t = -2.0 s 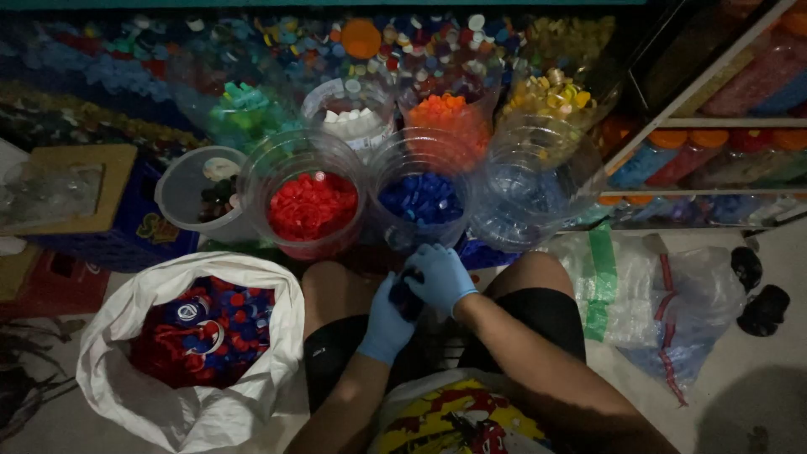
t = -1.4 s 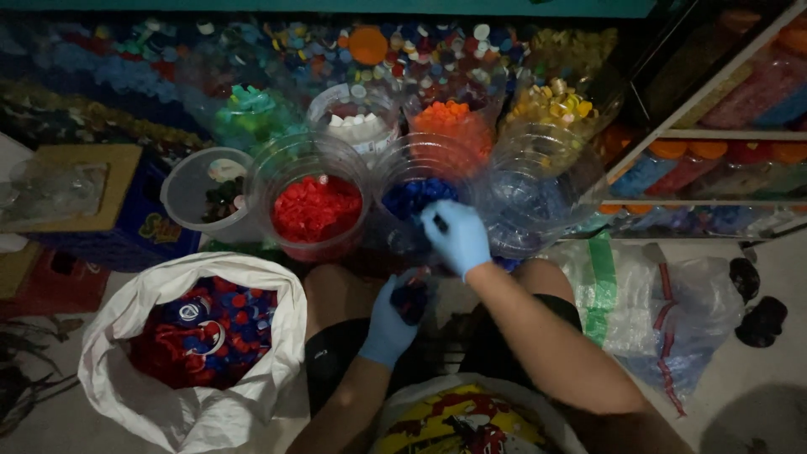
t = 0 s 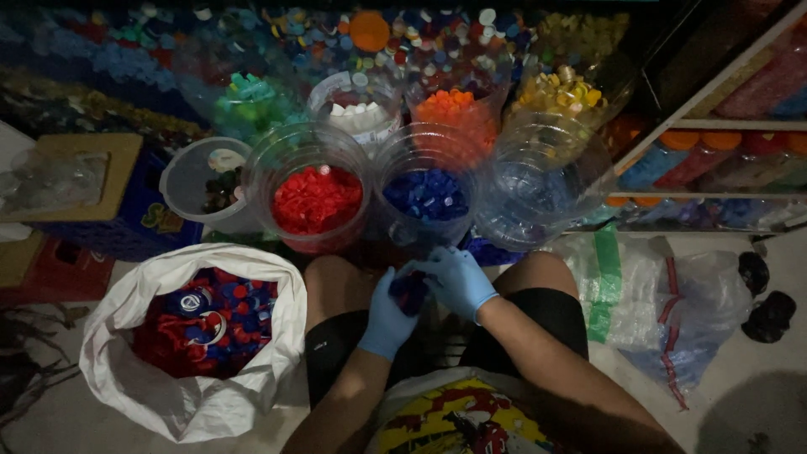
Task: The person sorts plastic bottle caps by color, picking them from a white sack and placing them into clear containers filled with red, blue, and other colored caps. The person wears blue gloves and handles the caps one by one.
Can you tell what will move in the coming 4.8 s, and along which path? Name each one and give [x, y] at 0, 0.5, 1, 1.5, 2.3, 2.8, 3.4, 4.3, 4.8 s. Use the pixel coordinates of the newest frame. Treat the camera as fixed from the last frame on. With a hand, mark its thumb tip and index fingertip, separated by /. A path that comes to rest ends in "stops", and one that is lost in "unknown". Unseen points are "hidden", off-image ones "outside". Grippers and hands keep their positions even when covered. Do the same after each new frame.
red bottle cap: hidden [410, 230] [328, 170] hidden hidden hidden hidden hidden hidden
blue bottle cap: hidden hidden hidden hidden hidden [436, 258] [447, 171] hidden hidden
left hand: [393, 263]/[409, 263] [393, 268]/[411, 263] [409, 271]/[419, 263] [391, 263]/[408, 259] [380, 260]/[399, 253] [375, 257]/[395, 251] [380, 265]/[399, 255] stops
right hand: [423, 281]/[414, 270] [399, 232]/[399, 228] [320, 168]/[327, 166] [338, 187]/[333, 172] [419, 286]/[408, 274] [426, 259]/[422, 248] [442, 177]/[442, 162] [402, 308]/[402, 285] [402, 308]/[407, 295]

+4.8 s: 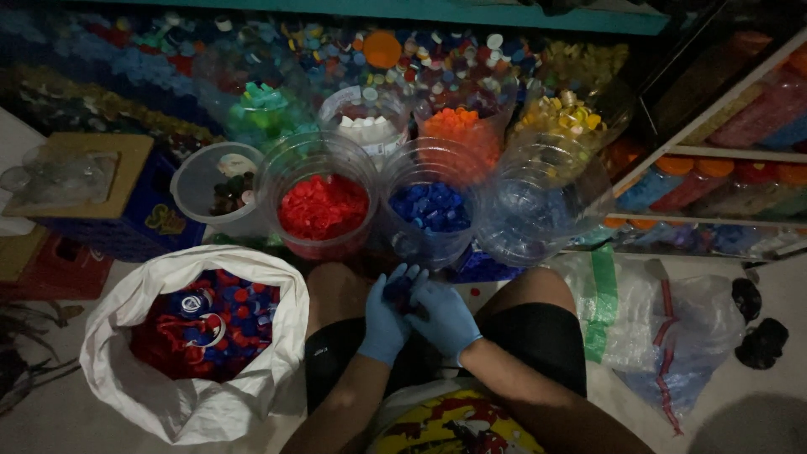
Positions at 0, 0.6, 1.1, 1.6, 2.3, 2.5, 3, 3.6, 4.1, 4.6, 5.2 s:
blue bottle cap: hidden [416, 277] [444, 187] hidden hidden hidden hidden hidden hidden hidden hidden
blue bottle cap: hidden hidden hidden hidden hidden [415, 304] [454, 212] hidden hidden hidden hidden
right hand: [405, 316]/[410, 304] [413, 289]/[420, 275] [436, 198]/[439, 171] [432, 236]/[431, 216] [399, 315]/[406, 293] [404, 317]/[408, 293] [443, 220]/[445, 195] [442, 180]/[453, 158] [416, 286]/[403, 269] [420, 288]/[410, 278] [443, 180]/[440, 165]

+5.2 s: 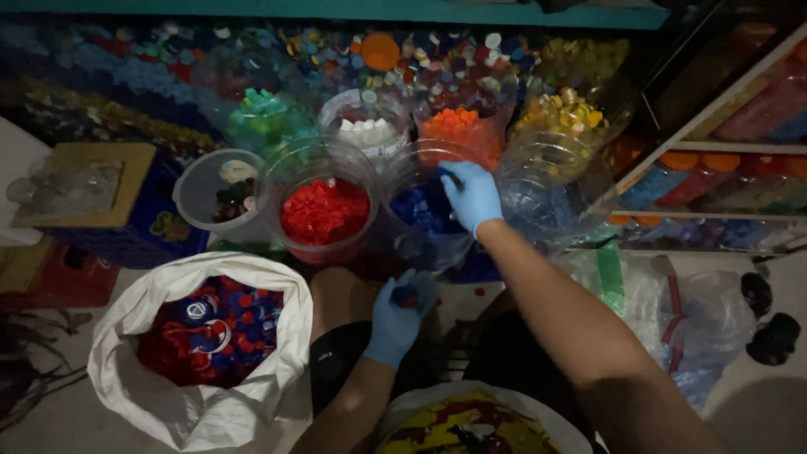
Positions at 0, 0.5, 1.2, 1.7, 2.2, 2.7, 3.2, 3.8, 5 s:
left hand: [391, 274]/[410, 269] [391, 277]/[411, 270] [391, 278]/[411, 276] [394, 283]/[420, 282] [393, 282]/[414, 280] [393, 278]/[413, 278] [390, 284]/[405, 277] [411, 279]/[424, 281] [405, 266]/[415, 273]
right hand: [443, 181]/[440, 166] [443, 172]/[444, 155] [409, 302]/[400, 291] [404, 309]/[405, 297] [400, 301]/[403, 290] [402, 298]/[402, 292] [410, 297]/[402, 289] [438, 170]/[433, 159] [423, 300]/[406, 290]

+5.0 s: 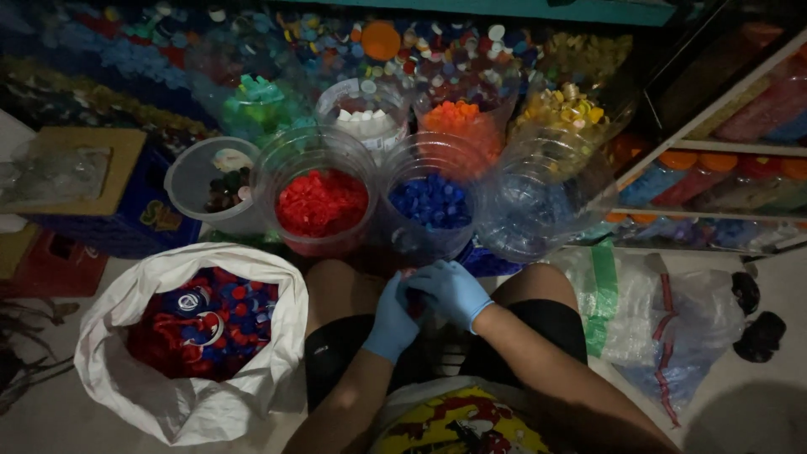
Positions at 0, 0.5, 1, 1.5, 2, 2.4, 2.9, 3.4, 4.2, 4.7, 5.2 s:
blue bottle cap: hidden hidden hidden hidden [423, 286] [449, 169] hidden hidden hidden hidden hidden
left hand: [407, 258]/[416, 266] [410, 269]/[425, 265] [398, 267]/[424, 268] [402, 263]/[414, 266] [398, 262]/[415, 267] [400, 264]/[427, 265] [394, 263]/[421, 262] [383, 263]/[414, 259] [429, 292]/[428, 280] [372, 271]/[384, 266] [245, 336]/[238, 336]
right hand: [424, 293]/[408, 283] [440, 204]/[434, 194] [451, 164]/[445, 152] [417, 287]/[404, 277] [425, 283]/[409, 266] [443, 176]/[443, 153] [444, 186]/[444, 165] [413, 310]/[401, 297] [333, 178]/[335, 159] [343, 228]/[346, 212] [262, 334]/[249, 318]

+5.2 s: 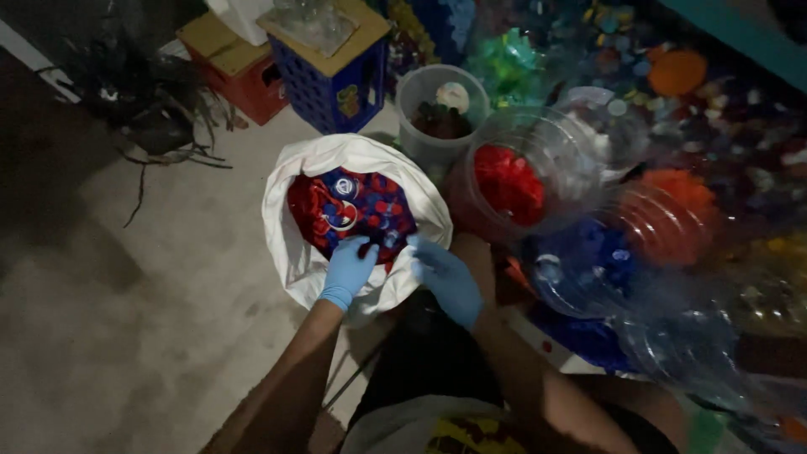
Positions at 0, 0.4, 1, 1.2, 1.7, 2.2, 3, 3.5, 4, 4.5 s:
handful of red and blue bottle caps: hidden hidden hidden [369, 215] [362, 214] [381, 229] [537, 326] [523, 318] [529, 322] [518, 313]
large blue and white lid: [344, 187] [344, 187] [349, 208] [351, 216] [356, 236] [369, 242] [500, 326] [491, 315] [501, 320] [492, 314]
red bottle cap: hidden hidden hidden hidden hidden hidden hidden [624, 301] [592, 173] hidden
left hand: [378, 246]/[371, 240] [342, 194]/[340, 190] [380, 201]/[367, 189] [384, 220]/[368, 203] [343, 209]/[349, 207] [353, 221]/[366, 214] [511, 304]/[539, 301] [508, 300]/[525, 292] [540, 344]/[541, 304] [501, 291]/[526, 285]
right hand: [415, 264]/[412, 242] [381, 192]/[384, 198] [388, 206]/[395, 207] [380, 196]/[383, 188] [389, 219]/[383, 204] [401, 261]/[415, 230] [569, 368]/[576, 348] [622, 311]/[624, 290] [584, 176]/[588, 157] [592, 265]/[601, 237]

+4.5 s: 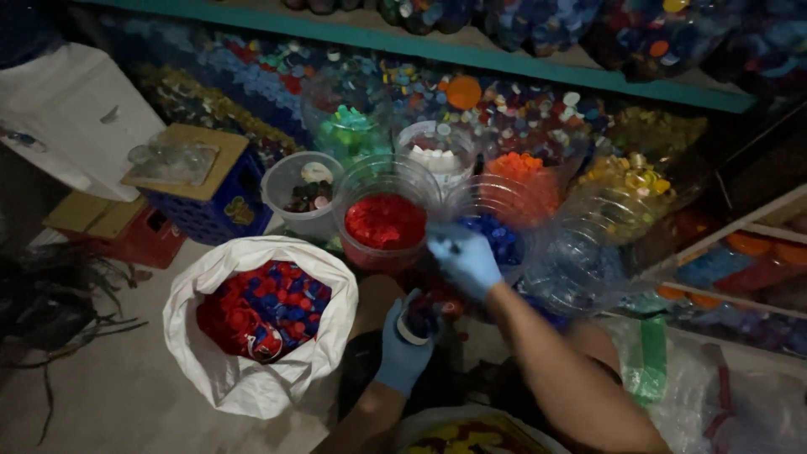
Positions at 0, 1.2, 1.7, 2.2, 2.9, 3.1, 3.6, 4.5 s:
red bottle cap: hidden hidden hidden [443, 305] [445, 309] [439, 282] hidden hidden
left hand: [400, 304]/[417, 290] [416, 312]/[422, 290] [444, 328]/[425, 291] [405, 301]/[424, 289] [408, 308]/[425, 304] [406, 305]/[430, 293] [403, 300]/[428, 294] [408, 306]/[428, 300]
right hand: [434, 248]/[431, 226] [411, 213]/[417, 195] [406, 203]/[408, 188] [443, 312]/[442, 290] [439, 309]/[434, 301] [438, 283]/[435, 272] [396, 193]/[397, 185] [426, 304]/[420, 295]

